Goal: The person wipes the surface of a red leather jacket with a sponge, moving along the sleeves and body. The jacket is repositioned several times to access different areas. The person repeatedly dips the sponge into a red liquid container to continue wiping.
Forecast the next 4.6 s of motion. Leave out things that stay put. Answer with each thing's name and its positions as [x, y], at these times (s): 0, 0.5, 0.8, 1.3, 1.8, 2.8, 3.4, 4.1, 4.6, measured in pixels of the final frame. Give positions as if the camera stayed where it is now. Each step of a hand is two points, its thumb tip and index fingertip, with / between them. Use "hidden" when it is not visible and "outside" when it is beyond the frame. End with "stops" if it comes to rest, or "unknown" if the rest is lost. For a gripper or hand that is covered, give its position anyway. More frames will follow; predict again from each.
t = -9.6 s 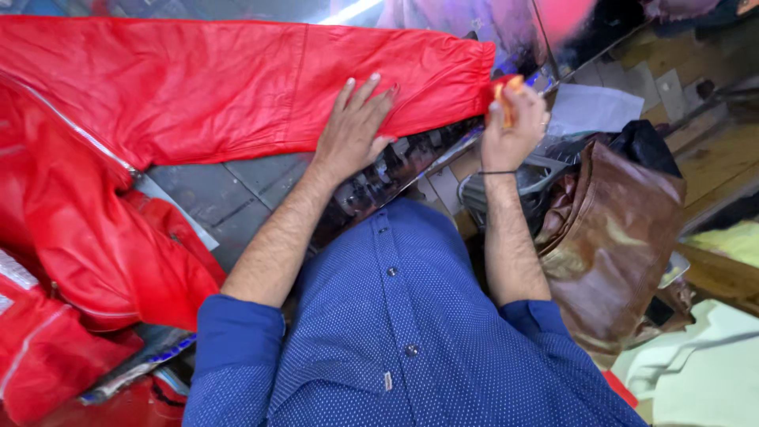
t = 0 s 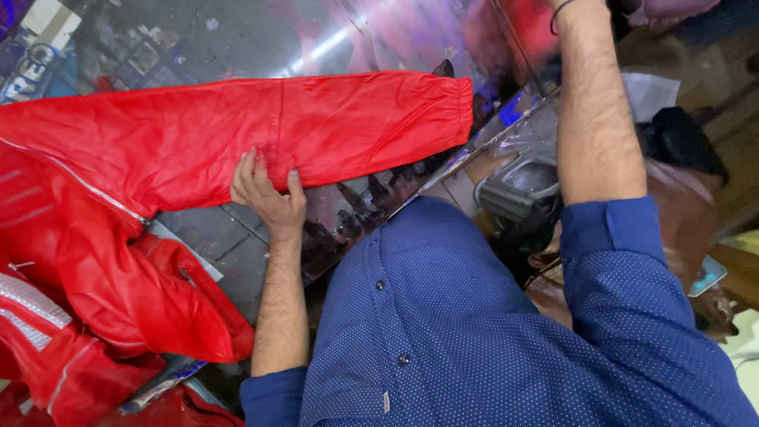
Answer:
orange sponge stained red: hidden hidden hidden outside [353, 144] [369, 113] [316, 122] [290, 124] [282, 113]
left hand: [294, 168]/[262, 153] [291, 167]/[259, 155] [283, 166]/[253, 155] [292, 163]/[268, 143] [313, 178]/[282, 141] [320, 178]/[283, 139] [319, 181]/[278, 140] [318, 180]/[271, 139] [318, 179]/[271, 139]

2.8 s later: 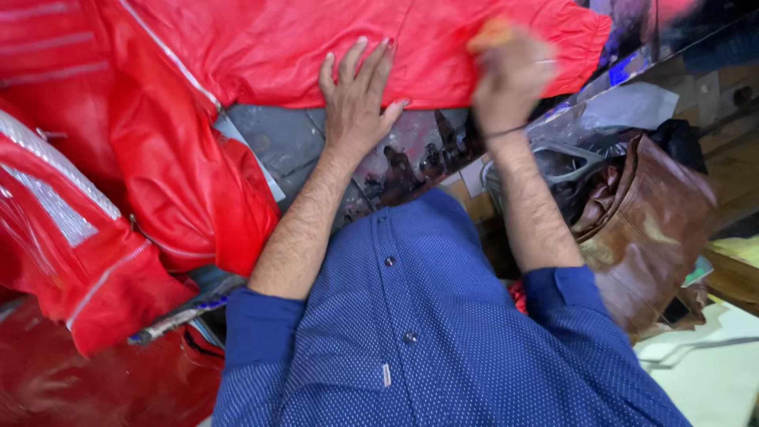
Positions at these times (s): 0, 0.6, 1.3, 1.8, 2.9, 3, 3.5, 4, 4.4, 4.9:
orange sponge stained red: [490, 36] [433, 32] [402, 28] [406, 8] [411, 51] [375, 94] [420, 97] [444, 97] [477, 60] [446, 46]
left hand: [405, 104]/[389, 44] [403, 107]/[386, 44] [403, 107]/[379, 41] [404, 105]/[377, 41] [358, 99]/[351, 50] [356, 101]/[350, 51] [356, 98]/[355, 50] [390, 107]/[367, 51] stops
right hand: [497, 54]/[484, 46] [461, 39]/[445, 34] [435, 35]/[418, 33] [426, 20]/[409, 17] [423, 71]/[409, 80] [411, 88]/[396, 95] [427, 110]/[417, 109] [471, 103]/[458, 94] [462, 89]/[449, 82] [435, 72]/[428, 71]

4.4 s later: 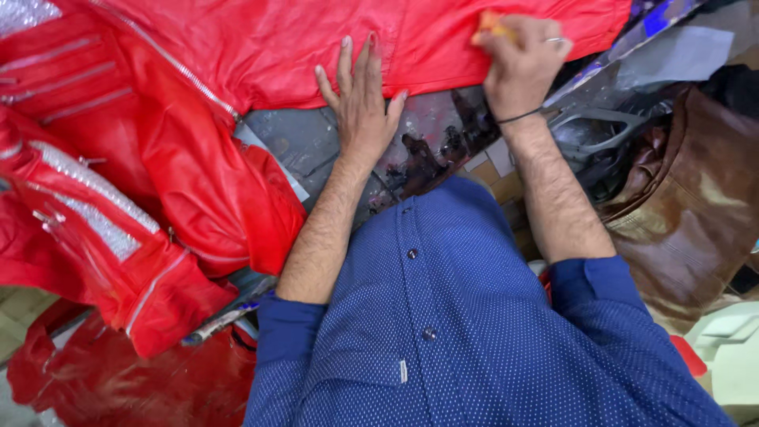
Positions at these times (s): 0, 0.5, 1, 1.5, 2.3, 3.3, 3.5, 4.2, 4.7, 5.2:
orange sponge stained red: [490, 28] [455, 19] outside [512, 34] outside outside outside outside outside outside
left hand: [405, 98]/[374, 42] [402, 97]/[370, 41] [399, 97]/[366, 43] [397, 97]/[366, 43] [392, 94]/[363, 43] [395, 98]/[373, 54] [396, 104]/[374, 58] [368, 84]/[335, 54] [357, 79]/[316, 57] [349, 78]/[305, 61]
right hand: [477, 62]/[461, 57] [446, 48]/[439, 49] [443, 18]/[423, 16] [513, 55]/[500, 55] outside outside outside outside outside outside

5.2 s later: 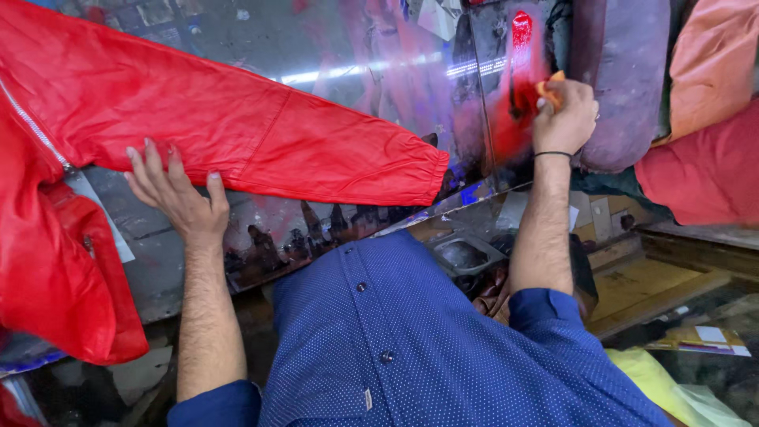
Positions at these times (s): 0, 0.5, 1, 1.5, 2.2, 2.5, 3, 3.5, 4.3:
orange sponge stained red: [549, 90] [521, 106] [430, 150] [336, 169] [287, 154] [280, 128] [295, 94] [300, 127] [340, 137]
left hand: [217, 168]/[174, 144] [192, 161]/[161, 145] [173, 155]/[119, 136] [162, 152]/[161, 93] [216, 167]/[221, 108] [214, 173]/[213, 95] [212, 168]/[210, 87] [192, 164]/[186, 84] [200, 164]/[192, 82]
right hand: [535, 104]/[541, 93] [521, 112]/[523, 100] [439, 159]/[455, 139] [345, 178]/[357, 159] [284, 171]/[290, 157] [285, 141]/[274, 133] [299, 111]/[290, 107] [306, 140]/[293, 132] [334, 153]/[332, 144]

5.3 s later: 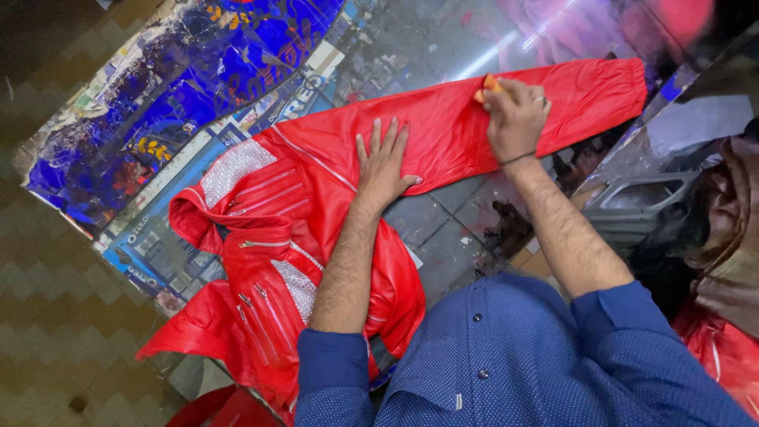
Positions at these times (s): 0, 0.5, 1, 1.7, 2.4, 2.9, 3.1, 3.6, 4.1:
orange sponge stained red: [487, 90] [492, 90] [469, 116] [442, 170] [464, 94] [443, 101] [433, 144] [418, 126] [407, 114]
left hand: [421, 183]/[404, 123] [421, 182]/[405, 122] [421, 182]/[405, 122] [412, 190]/[400, 131] [416, 190]/[397, 125] [416, 194]/[397, 127] [417, 194]/[397, 128] [415, 194]/[395, 127] [416, 194]/[387, 126]
right hand: [491, 103]/[486, 100] [494, 106]/[487, 101] [476, 124]/[472, 117] [455, 168]/[448, 165] [462, 106]/[459, 101] [455, 109]/[445, 109] [460, 126]/[448, 125] [435, 130]/[425, 131] [426, 114]/[417, 107]

